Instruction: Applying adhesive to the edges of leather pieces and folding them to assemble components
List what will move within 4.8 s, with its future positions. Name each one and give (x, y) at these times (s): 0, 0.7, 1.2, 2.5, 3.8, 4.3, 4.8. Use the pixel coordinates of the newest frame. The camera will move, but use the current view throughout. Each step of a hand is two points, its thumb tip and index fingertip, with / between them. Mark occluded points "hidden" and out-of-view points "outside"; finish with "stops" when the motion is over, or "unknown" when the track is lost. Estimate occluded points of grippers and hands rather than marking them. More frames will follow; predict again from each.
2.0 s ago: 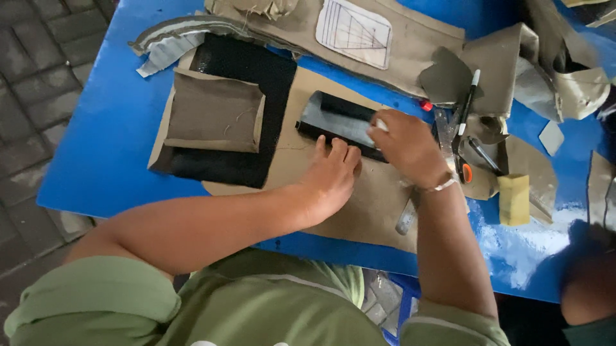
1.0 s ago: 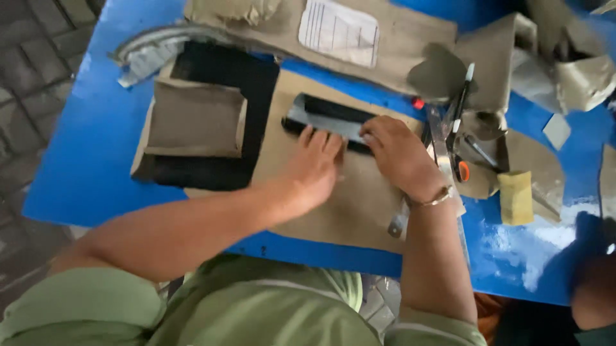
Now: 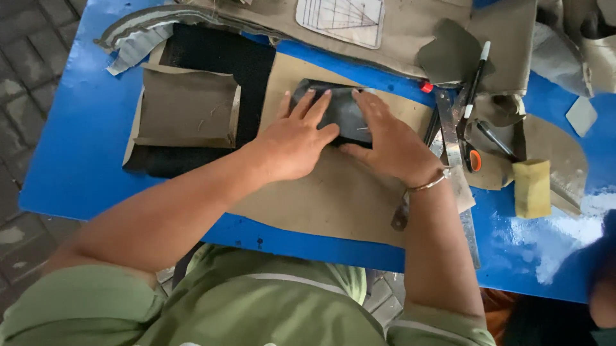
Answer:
black leather piece with grey backing: (342, 115) (336, 104) (346, 109) (333, 112) (328, 108) (328, 103) (322, 105)
small white and red glue tube: hidden hidden hidden (380, 121) (362, 117) (306, 111) (327, 110)
left hand: (318, 143)/(334, 134) (335, 144)/(327, 114) (340, 144)/(324, 95) (340, 155)/(333, 146) (330, 174)/(341, 144) (333, 177)/(339, 152) (331, 175)/(340, 146)
right hand: (344, 147)/(355, 91) (334, 129)/(344, 87) (348, 131)/(368, 99) (380, 131)/(373, 112) (357, 111)/(359, 112) (311, 104)/(297, 100) (332, 101)/(318, 102)

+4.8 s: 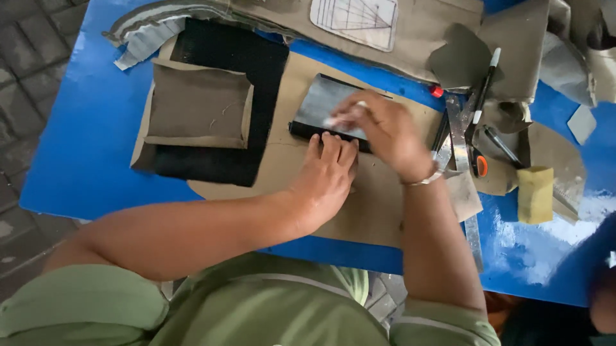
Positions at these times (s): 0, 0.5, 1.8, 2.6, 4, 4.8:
black leather piece with grey backing: (335, 110) (334, 106) (342, 116) (345, 123) (344, 124) (330, 121)
small white and red glue tube: (345, 116) (332, 118) hidden (390, 122) (384, 128) (349, 119)
left hand: (341, 180)/(351, 151) (344, 184)/(347, 152) (348, 174)/(338, 157) (351, 171)/(357, 145) (350, 193)/(354, 154) (344, 180)/(355, 156)
right hand: (350, 108)/(335, 107) (341, 106)/(325, 106) (369, 153)/(372, 144) (389, 113)/(382, 92) (376, 120)/(374, 120) (349, 112)/(336, 107)

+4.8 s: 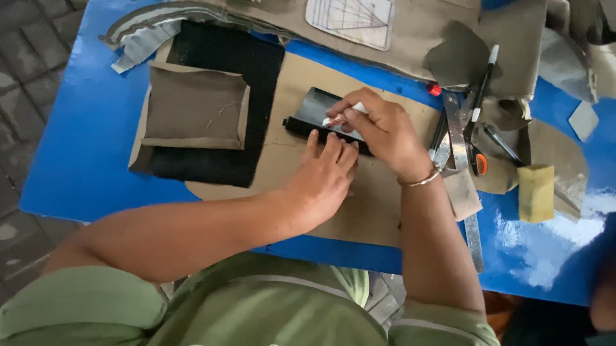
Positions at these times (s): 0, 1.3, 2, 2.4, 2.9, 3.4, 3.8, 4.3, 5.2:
black leather piece with grey backing: (327, 119) (351, 119) (340, 125) (333, 124) (328, 123) (326, 122) (337, 124) stops
small white and red glue tube: (345, 116) hidden (392, 117) (362, 119) (351, 114) (344, 113) (371, 121) (386, 118) (376, 119)
left hand: (342, 179)/(352, 154) (343, 141)/(342, 138) (346, 180)/(355, 146) (345, 180)/(354, 150) (339, 172)/(354, 152) (342, 174)/(354, 149) (346, 183)/(357, 148) (349, 180)/(357, 142) (342, 188)/(355, 142)
right hand: (344, 110)/(331, 105) (362, 148)/(371, 135) (385, 126)/(375, 99) (354, 119)/(353, 108) (344, 111)/(338, 103) (343, 110)/(335, 105) (366, 120)/(364, 114) (382, 114)/(381, 110) (371, 114)/(371, 110)

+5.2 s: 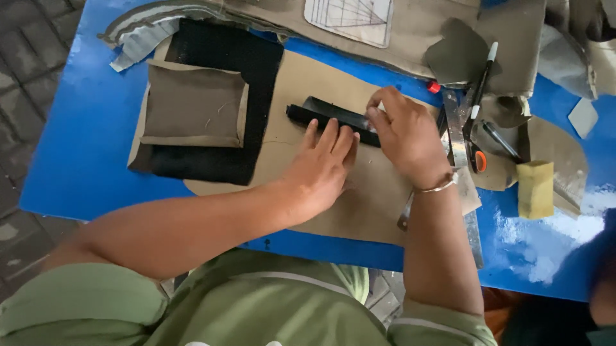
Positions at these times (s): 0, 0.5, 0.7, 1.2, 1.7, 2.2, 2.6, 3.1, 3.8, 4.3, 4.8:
black leather piece with grey backing: (337, 119) (336, 117) (337, 115) (339, 115) (339, 112) (336, 110) (347, 115) (334, 113) (347, 117) (344, 120) (357, 61)
small white and red glue tube: (374, 116) (358, 105) (366, 108) (373, 107) (367, 103) (353, 99) (393, 96) (360, 115) hidden hidden hidden
left hand: (341, 185)/(354, 139) (351, 185)/(355, 138) (344, 183)/(355, 135) (338, 181)/(352, 133) (345, 176)/(354, 127) (350, 177)/(350, 127) (344, 133)/(352, 116) (341, 126)/(341, 126) (322, 142)/(328, 119) (303, 119)/(314, 122) (329, 78)/(333, 78)
right hand: (369, 111)/(370, 107) (352, 106)/(350, 100) (361, 106)/(357, 100) (368, 105)/(367, 97) (365, 104)/(360, 98) (354, 95)/(346, 89) (395, 92)/(388, 84) (360, 126)/(357, 100) (363, 127)/(368, 116) (367, 128)/(371, 124) (388, 107)/(392, 105)

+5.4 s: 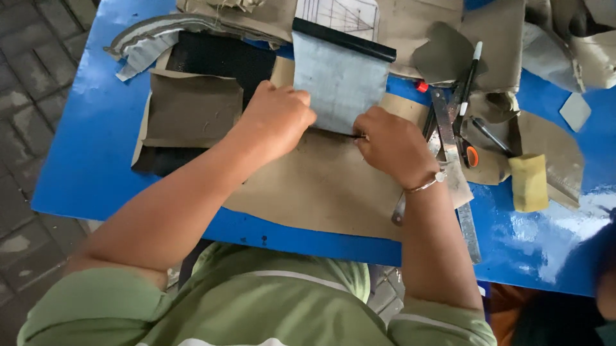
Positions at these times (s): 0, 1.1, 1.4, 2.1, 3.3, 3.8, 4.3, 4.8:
black leather piece with grey backing: (339, 81) (326, 109) (327, 106) (327, 107) (326, 103) (328, 103) (331, 106) (334, 107)
small white and red glue tube: hidden (352, 141) (332, 134) (347, 132) (303, 142) (330, 142) (357, 136) (382, 131)
left hand: (296, 124)/(297, 132) (332, 207)/(328, 159) (332, 209)/(328, 159) (284, 125)/(302, 129) (278, 131)/(289, 121) (283, 137)/(288, 121) (302, 153)/(291, 147) (279, 144)/(282, 151)
right hand: (364, 140)/(365, 138) (347, 116)/(344, 89) (329, 118)/(327, 99) (342, 124)/(339, 106) (295, 145)/(294, 138) (323, 150)/(324, 142) (335, 165)/(338, 158) (337, 158)/(342, 157)

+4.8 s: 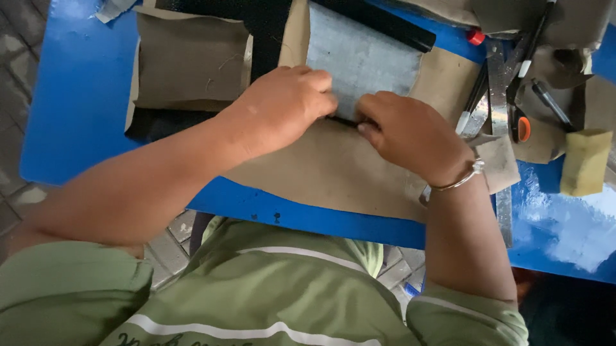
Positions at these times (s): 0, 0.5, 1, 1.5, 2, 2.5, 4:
small white and red glue tube: (421, 96) (447, 90) (451, 108) stops
left hand: (295, 108)/(299, 118) (303, 109)/(321, 113) (319, 112)/(308, 120) (316, 106)/(302, 116) (313, 108)/(310, 120) (315, 109)/(320, 117) (325, 98)/(334, 93)
right hand: (363, 128)/(369, 127) (438, 96)/(455, 87) (364, 132)/(360, 124) (366, 128)/(364, 127) (365, 123)/(366, 128) (365, 126)/(368, 128) (377, 119)/(370, 120)

